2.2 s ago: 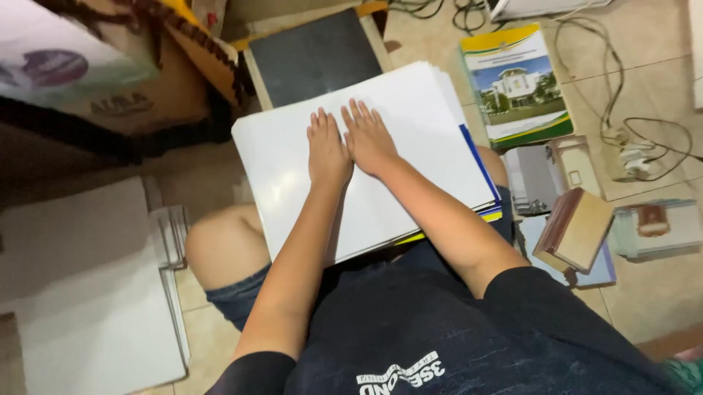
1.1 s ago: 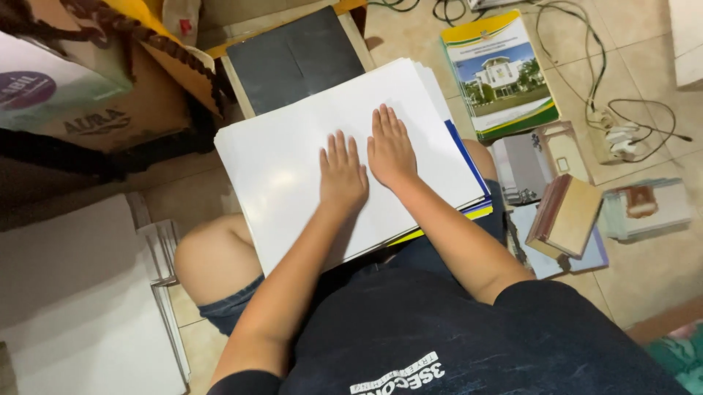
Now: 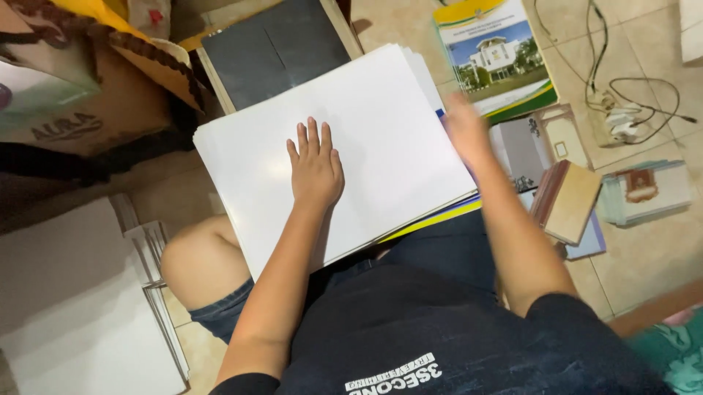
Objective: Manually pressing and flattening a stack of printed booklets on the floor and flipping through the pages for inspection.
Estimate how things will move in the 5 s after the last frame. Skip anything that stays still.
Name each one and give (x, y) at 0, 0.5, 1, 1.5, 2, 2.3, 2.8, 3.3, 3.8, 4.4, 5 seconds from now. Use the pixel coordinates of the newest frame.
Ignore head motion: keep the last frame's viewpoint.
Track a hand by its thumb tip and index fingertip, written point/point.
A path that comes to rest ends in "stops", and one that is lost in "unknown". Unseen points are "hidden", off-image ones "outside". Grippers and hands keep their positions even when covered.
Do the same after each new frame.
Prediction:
yellow-green printed booklet cover: (493, 59) (490, 53) (464, 36) (382, 146) (378, 151) (384, 145) (335, 172) (331, 172) (337, 168) stops
left hand: (333, 151)/(325, 126) (332, 152)/(323, 128) (330, 154)/(318, 128) (354, 161)/(336, 133) (358, 179)/(333, 135) (360, 181)/(333, 137) (308, 150)/(307, 131) (311, 146)/(296, 123) stops
right hand: (448, 119)/(445, 101) (467, 124)/(485, 104) (503, 84)/(501, 61) (430, 160)/(446, 139) (435, 155)/(453, 138) (477, 121)/(450, 129) (344, 187)/(343, 153) (334, 188)/(336, 154) (319, 147)/(310, 120) (326, 157)/(319, 130) (344, 194)/(334, 166)

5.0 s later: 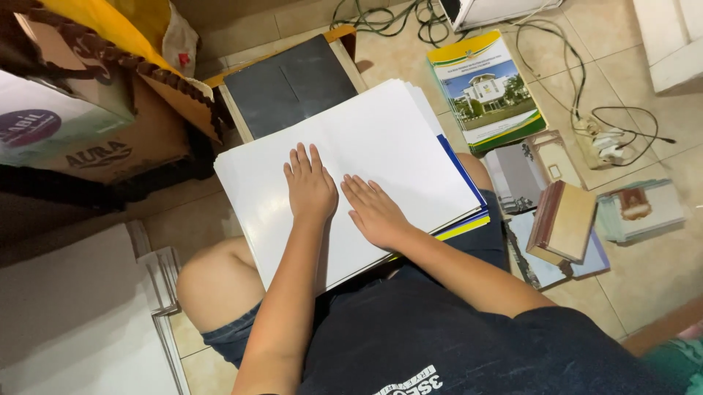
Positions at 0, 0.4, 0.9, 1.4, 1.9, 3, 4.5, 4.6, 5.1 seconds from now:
left hand: (322, 171)/(312, 149) (320, 170)/(311, 149) (323, 170)/(312, 149) (322, 170)/(312, 149) (322, 170)/(312, 150) (323, 171)/(312, 150) (338, 139)/(322, 121) (346, 158)/(331, 137) (333, 157)/(320, 137)
right hand: (352, 211)/(342, 185) (329, 151)/(321, 130) (346, 180)/(336, 159) (350, 187)/(340, 167) (334, 158)/(324, 139) (351, 193)/(336, 172) (373, 159)/(382, 136) stops

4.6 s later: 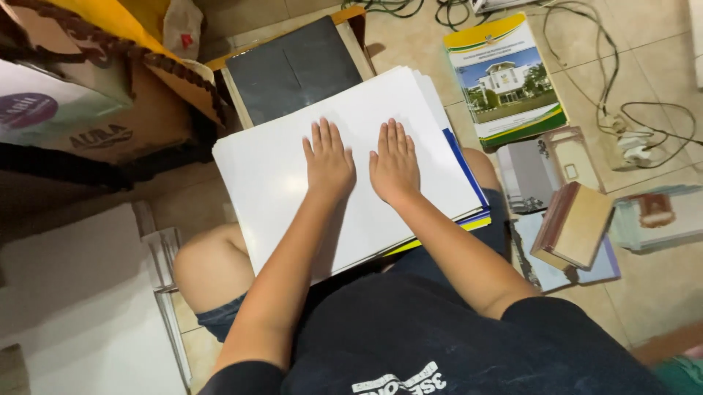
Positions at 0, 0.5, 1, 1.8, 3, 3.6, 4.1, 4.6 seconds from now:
left hand: (346, 150)/(332, 127) (333, 149)/(320, 127) (366, 204)/(355, 177) (333, 161)/(323, 139) stops
right hand: (374, 151)/(385, 127) (370, 154)/(380, 128) (371, 147)/(382, 122) (368, 152)/(379, 127) (357, 206)/(347, 179) (354, 197)/(343, 172) (351, 191)/(341, 168) (343, 168)/(334, 146)

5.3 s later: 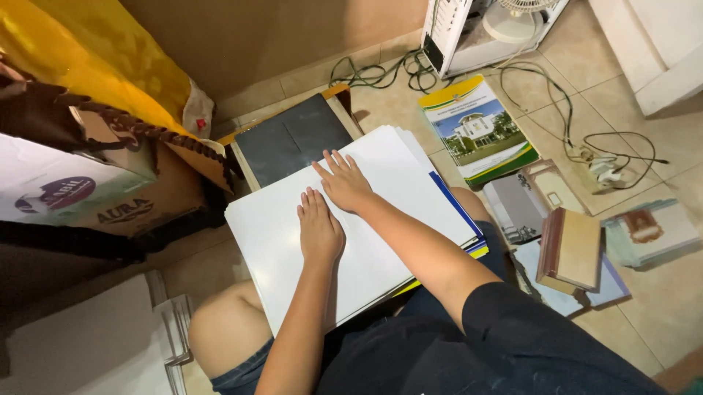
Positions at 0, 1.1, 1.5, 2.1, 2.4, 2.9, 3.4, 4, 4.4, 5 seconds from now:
left hand: (329, 214)/(317, 193) (331, 210)/(320, 190) (332, 209)/(323, 190) (336, 210)/(325, 189) (336, 209)/(325, 189) (326, 189)/(314, 172) (332, 209)/(319, 190) stops
right hand: (324, 180)/(314, 164) (360, 246)/(346, 223) (368, 264)/(352, 242) (364, 253)/(351, 232) (357, 239)/(345, 219) (366, 261)/(353, 238) (362, 260)/(348, 237) (470, 179)/(480, 165) (465, 180)/(482, 165) (467, 183)/(488, 161)

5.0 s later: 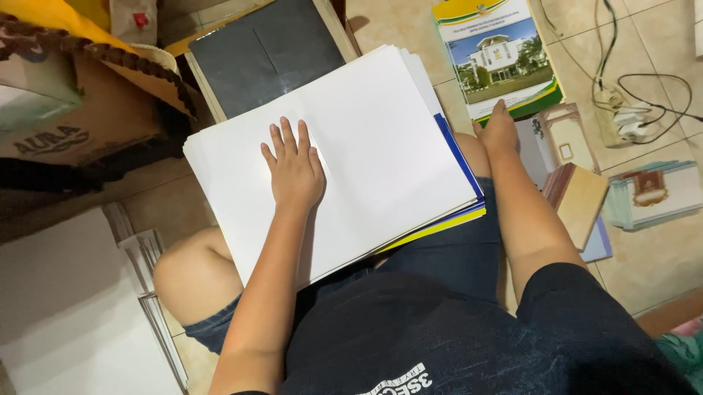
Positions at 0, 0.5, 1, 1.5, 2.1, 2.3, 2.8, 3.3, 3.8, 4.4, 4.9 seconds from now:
yellow-green printed booklet cover: (494, 57) (495, 54) (496, 53) (472, 26) (382, 157) (385, 158) (377, 155) (376, 153) (376, 152) (385, 149) (379, 148)
left hand: (311, 149)/(301, 123) (312, 148)/(302, 123) (312, 148)/(302, 123) (321, 151)/(309, 124) (326, 152)/(316, 126) (329, 155)/(320, 127) (334, 161)/(323, 131) (338, 164)/(316, 128) stops
right hand: (475, 126)/(504, 101) (476, 125)/(496, 105) (486, 120)/(491, 121) (512, 75)/(510, 68) (434, 174)/(453, 151) (439, 166)/(455, 151) (431, 160)/(448, 140) (433, 158)/(440, 128) (432, 159)/(437, 128) (449, 149)/(443, 120) (447, 148)/(432, 133)

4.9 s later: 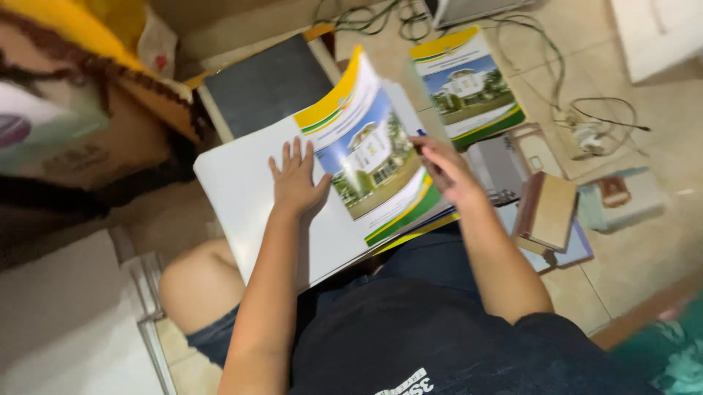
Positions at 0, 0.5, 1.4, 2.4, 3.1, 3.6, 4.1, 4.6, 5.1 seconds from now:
yellow-green printed booklet cover: (368, 157) (336, 183) (330, 186) stops
left hand: (332, 175)/(310, 145) (300, 171)/(283, 156) (317, 161)/(303, 145) (317, 163)/(305, 147) (318, 167)/(306, 147) (319, 168)/(306, 147) (319, 167)/(305, 147) (311, 169)/(304, 147) (317, 172)/(303, 145)
right hand: (427, 152)/(413, 142) (334, 206)/(331, 172) (331, 215)/(330, 176) (330, 214)/(330, 177) (330, 215)/(329, 178) (329, 215)/(328, 177) (329, 215)/(328, 177) (326, 180)/(314, 161) (338, 195)/(321, 175)

